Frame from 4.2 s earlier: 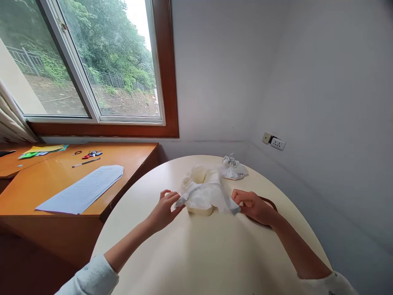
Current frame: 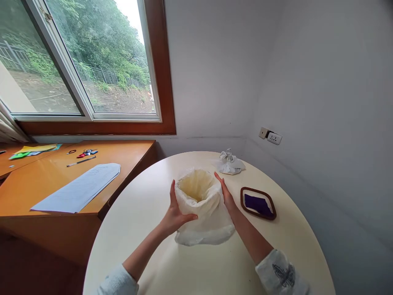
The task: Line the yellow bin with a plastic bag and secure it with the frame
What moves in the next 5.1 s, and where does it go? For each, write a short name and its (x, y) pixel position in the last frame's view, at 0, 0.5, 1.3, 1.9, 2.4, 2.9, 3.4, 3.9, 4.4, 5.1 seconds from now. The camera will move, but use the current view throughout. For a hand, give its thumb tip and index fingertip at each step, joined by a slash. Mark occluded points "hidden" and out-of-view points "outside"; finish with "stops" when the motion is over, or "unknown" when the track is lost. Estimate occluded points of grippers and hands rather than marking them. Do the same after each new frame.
small yellow bin: (198, 201) (199, 202) (210, 216) (209, 212) (207, 213) (209, 212) (209, 206) (208, 198) stops
open white plastic bag: (203, 210) (204, 210) (218, 226) (218, 223) (218, 227) (218, 223) (218, 223) (208, 211) (209, 218) (209, 218)
left hand: (197, 215)/(173, 180) (184, 208)/(182, 187) (210, 241)/(203, 238) (207, 234)/(199, 236) (203, 225)/(198, 228) (206, 226)/(196, 228) (205, 207)/(197, 208) (206, 209)/(187, 175) (201, 204)/(197, 179) (194, 203)/(200, 195)
right hand: (222, 178)/(214, 172) (222, 182)/(216, 180) unknown

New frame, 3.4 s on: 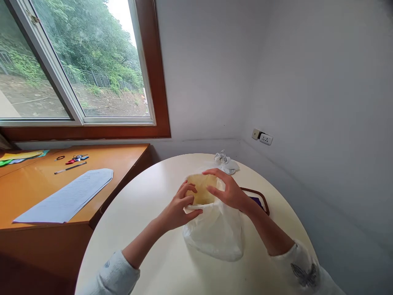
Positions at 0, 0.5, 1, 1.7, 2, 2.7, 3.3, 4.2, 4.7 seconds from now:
small yellow bin: (203, 206) (202, 200) (202, 200) (202, 200) (202, 200) (197, 201) (197, 203) (202, 205) (216, 205)
open white plastic bag: (212, 223) (203, 212) (204, 219) (204, 219) (204, 219) (204, 219) (204, 219) (206, 223) (222, 218)
brown square bin frame: (254, 202) (254, 202) (254, 202) (252, 200) (256, 198) (198, 179) (200, 185) (203, 187) (216, 190)
left hand: (200, 208)/(192, 210) (201, 210)/(182, 177) (196, 206)/(191, 181) (189, 204)/(194, 196) (185, 200)/(191, 193) (179, 178)/(182, 169) (185, 187)/(188, 174) (185, 188)/(190, 183) (203, 203)/(208, 201)
right hand: (208, 187)/(201, 174) (213, 217)/(214, 180) (227, 173)/(222, 164) (256, 215)/(253, 213) (260, 207)/(259, 209) (202, 195)/(200, 198) (204, 194)/(201, 186) (220, 187)/(219, 172) (255, 217)/(248, 207)

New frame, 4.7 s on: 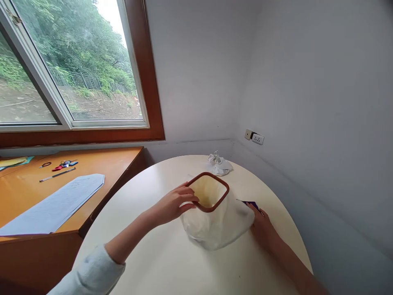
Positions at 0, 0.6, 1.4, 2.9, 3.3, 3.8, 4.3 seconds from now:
small yellow bin: (208, 206) (242, 184) (243, 187) (202, 202) (199, 203) (195, 204) (200, 206)
open white plastic bag: (215, 219) (240, 195) (239, 193) (202, 212) (199, 212) stops
brown square bin frame: (208, 192) (243, 172) (243, 173) (202, 187) (192, 182) (198, 174) (234, 181)
purple cloth: (251, 206) (259, 228) (252, 238) stops
left hand: (195, 205)/(201, 203) (254, 185)/(252, 183) (174, 268)/(180, 231) (206, 220)/(184, 182) unknown
right hand: (249, 217)/(241, 207) (265, 241)/(253, 227) (200, 252)/(193, 225) (199, 201)/(200, 206) (195, 187)/(193, 191) (202, 195)/(198, 195) (227, 187)/(227, 188)

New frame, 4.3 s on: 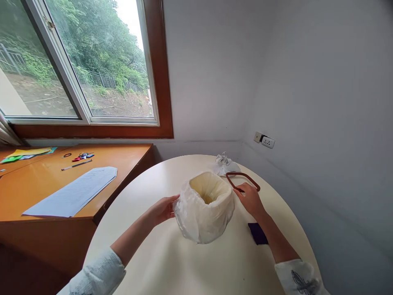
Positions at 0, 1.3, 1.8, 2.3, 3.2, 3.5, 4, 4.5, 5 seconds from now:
small yellow bin: (209, 202) (209, 202) (209, 202) (209, 202) (209, 202) (209, 202) (209, 202) (209, 202) (212, 191)
open white plastic bag: (204, 210) (206, 187) (213, 164) (174, 120) (147, 194) (149, 194) (148, 194) (145, 199) (145, 199)
brown square bin frame: (243, 182) (245, 197) stops
knotted white trash bag: (225, 166) (225, 166) (225, 166) (225, 166) (225, 166) (225, 166) (223, 168) (237, 144) (252, 177)
left hand: (181, 193)/(183, 199) (192, 168)/(201, 147) (167, 143)/(176, 137) unknown

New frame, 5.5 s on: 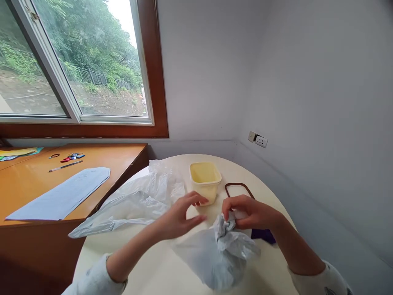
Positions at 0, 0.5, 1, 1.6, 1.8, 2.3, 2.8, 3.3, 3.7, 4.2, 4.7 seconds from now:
knotted white trash bag: (220, 250) (203, 242) (196, 242) (202, 251) (197, 250) (189, 245) (185, 244) (186, 236) (199, 236) (199, 235) (195, 224)
left hand: (204, 214)/(208, 202) (201, 230)/(201, 226) (192, 223)/(194, 223) (201, 215)/(197, 220) (202, 215)/(198, 214) (191, 209)/(188, 207) (190, 218)/(190, 209) (191, 211)/(188, 214) (188, 213)/(187, 217) (183, 198)/(186, 204) (192, 167)/(196, 179)
right hand: (232, 225)/(227, 221) (207, 224)/(202, 217) (203, 231)/(203, 225) (208, 216)/(210, 222) (207, 218)/(209, 225) (208, 229)/(204, 229) (209, 233)/(206, 231) (201, 237)/(203, 236) (210, 216)/(217, 223) (214, 220)/(208, 207) (203, 212)/(199, 211)

